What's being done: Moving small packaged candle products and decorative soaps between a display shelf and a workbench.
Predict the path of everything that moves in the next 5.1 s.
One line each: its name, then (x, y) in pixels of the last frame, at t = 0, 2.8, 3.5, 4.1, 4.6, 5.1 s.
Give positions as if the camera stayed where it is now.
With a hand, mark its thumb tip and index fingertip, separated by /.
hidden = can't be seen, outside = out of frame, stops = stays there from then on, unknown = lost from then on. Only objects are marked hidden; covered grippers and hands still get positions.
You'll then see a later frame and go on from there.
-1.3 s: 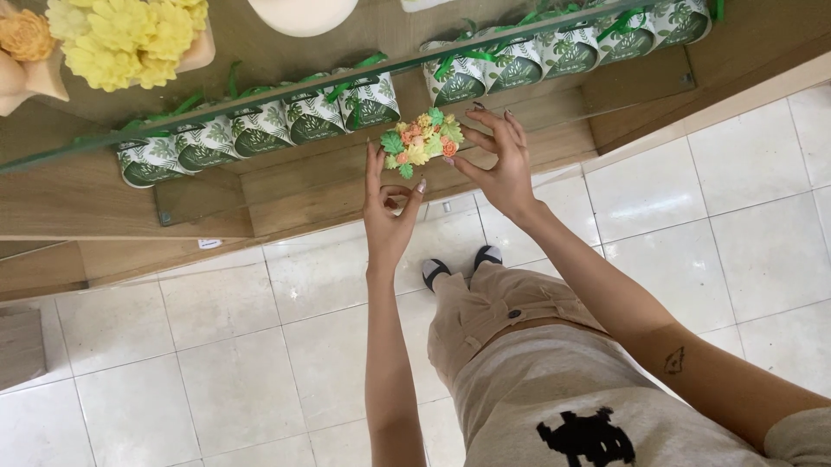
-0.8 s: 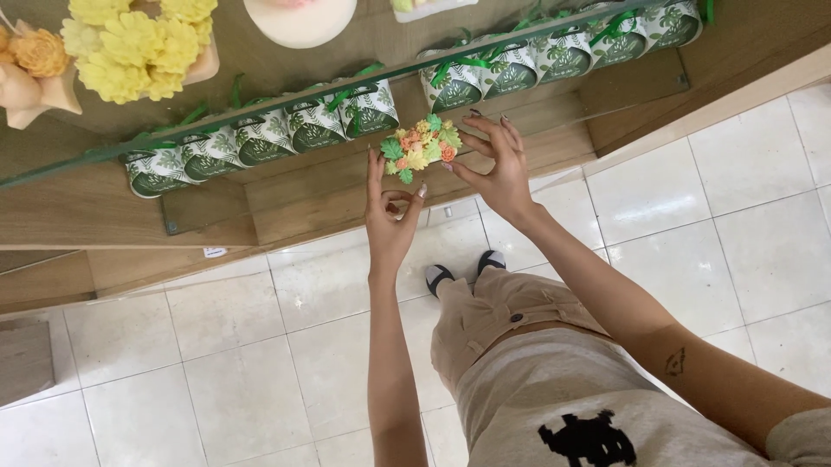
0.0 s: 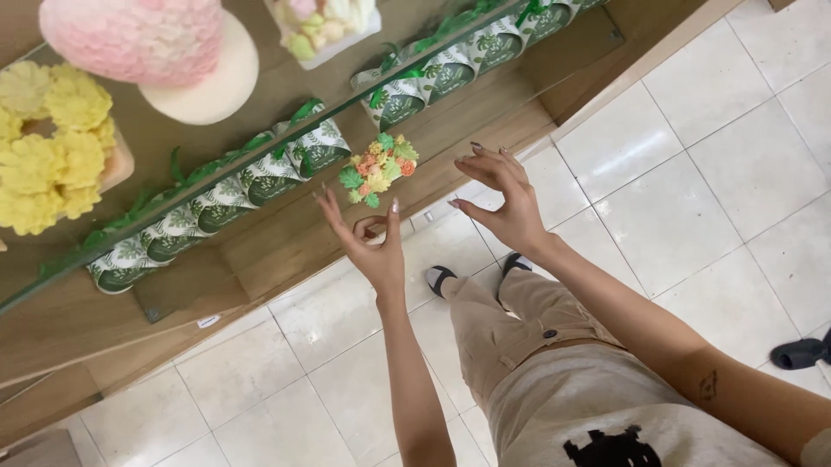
left hand: (396, 208)/(314, 198) outside outside outside outside outside
right hand: (455, 202)/(468, 162) outside outside outside outside outside

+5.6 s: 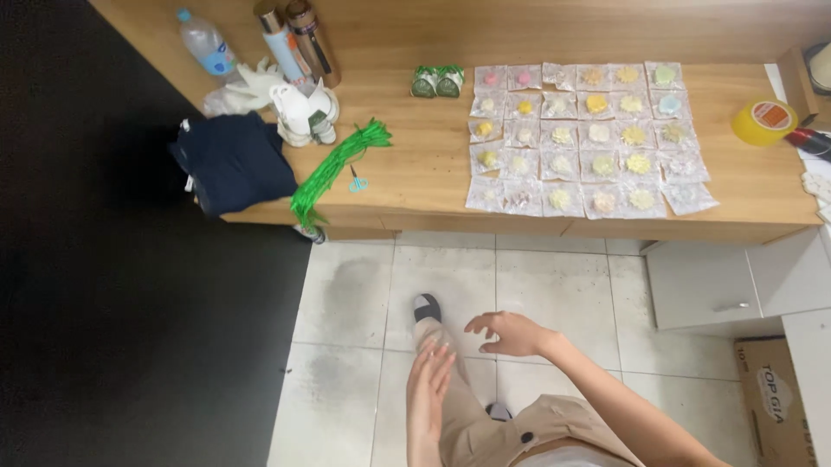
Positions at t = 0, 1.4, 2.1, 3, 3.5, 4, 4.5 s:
green and white gift box with ribbon: (448, 82) (444, 91) (446, 74) (641, 279) outside outside outside
left hand: (426, 358)/(431, 342) (408, 157)/(415, 163) (407, 148)/(414, 151) (619, 258)/(641, 259) outside outside outside
right hand: (482, 348)/(466, 327) (450, 106)/(460, 76) (445, 91)/(464, 75) (633, 300)/(662, 301) outside outside outside

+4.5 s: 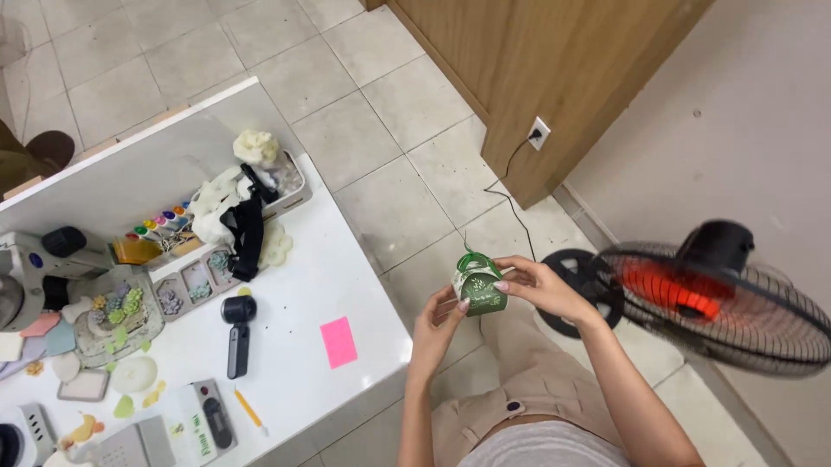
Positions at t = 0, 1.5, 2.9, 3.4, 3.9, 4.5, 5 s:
green and white gift box with ribbon: (480, 285) outside outside outside outside outside outside
left hand: (464, 305)/(454, 287) outside outside outside outside outside outside
right hand: (500, 288)/(490, 265) outside outside outside outside outside outside

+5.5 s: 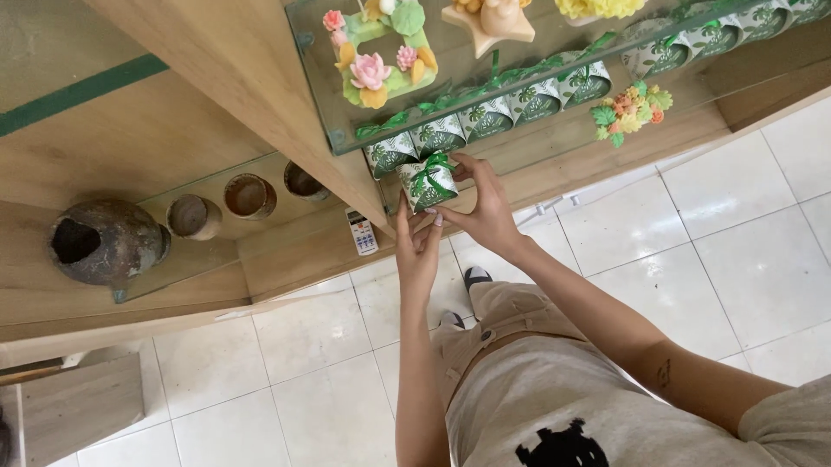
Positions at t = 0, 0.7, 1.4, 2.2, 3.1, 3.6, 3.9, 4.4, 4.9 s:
green and white gift box with ribbon: (427, 182) (439, 160) (439, 160) hidden hidden hidden hidden hidden hidden
left hand: (438, 219)/(403, 190) (456, 279)/(433, 253) (676, 256)/(666, 246) outside outside outside outside outside outside
right hand: (435, 211)/(451, 154) (486, 251)/(530, 201) (770, 282)/(812, 260) outside outside outside outside outside outside

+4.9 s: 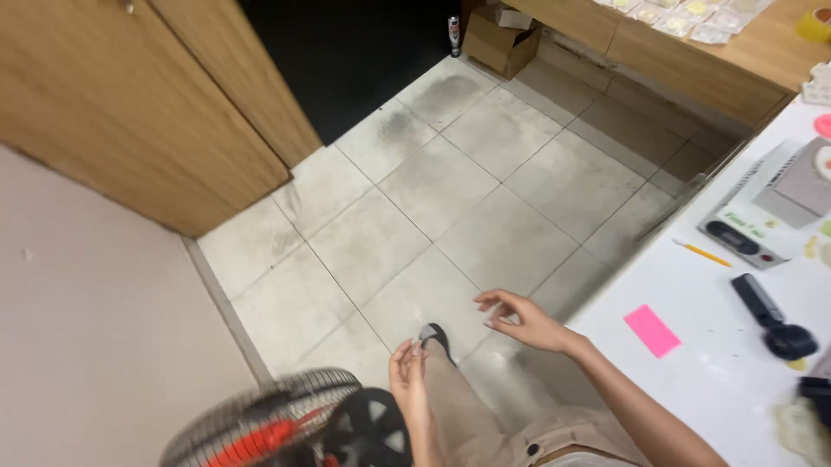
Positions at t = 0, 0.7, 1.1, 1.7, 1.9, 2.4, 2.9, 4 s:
left hand: (415, 352)/(409, 342) (397, 96)/(399, 96) outside outside outside outside outside outside
right hand: (484, 322)/(474, 299) (498, 126)/(505, 118) outside outside outside outside outside outside

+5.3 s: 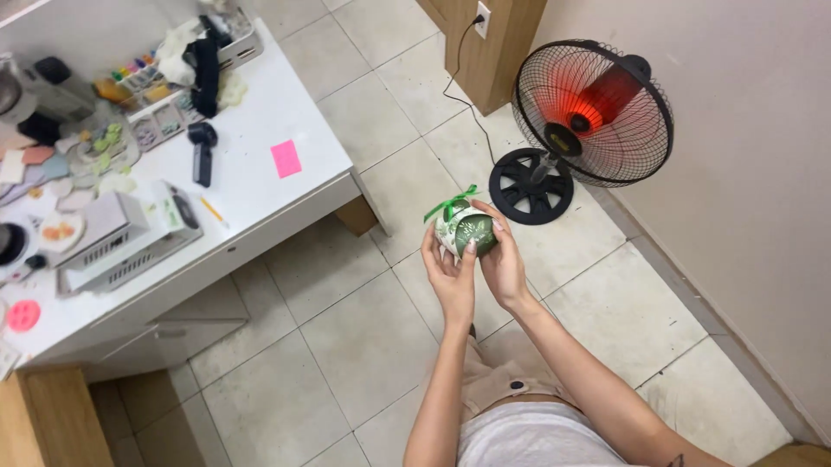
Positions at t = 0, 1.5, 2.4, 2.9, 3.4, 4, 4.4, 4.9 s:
green and white gift box with ribbon: (466, 228) outside outside outside outside outside outside outside
left hand: (471, 247)/(432, 224) outside outside outside outside outside outside outside
right hand: (496, 225)/(474, 204) outside outside outside outside outside outside outside

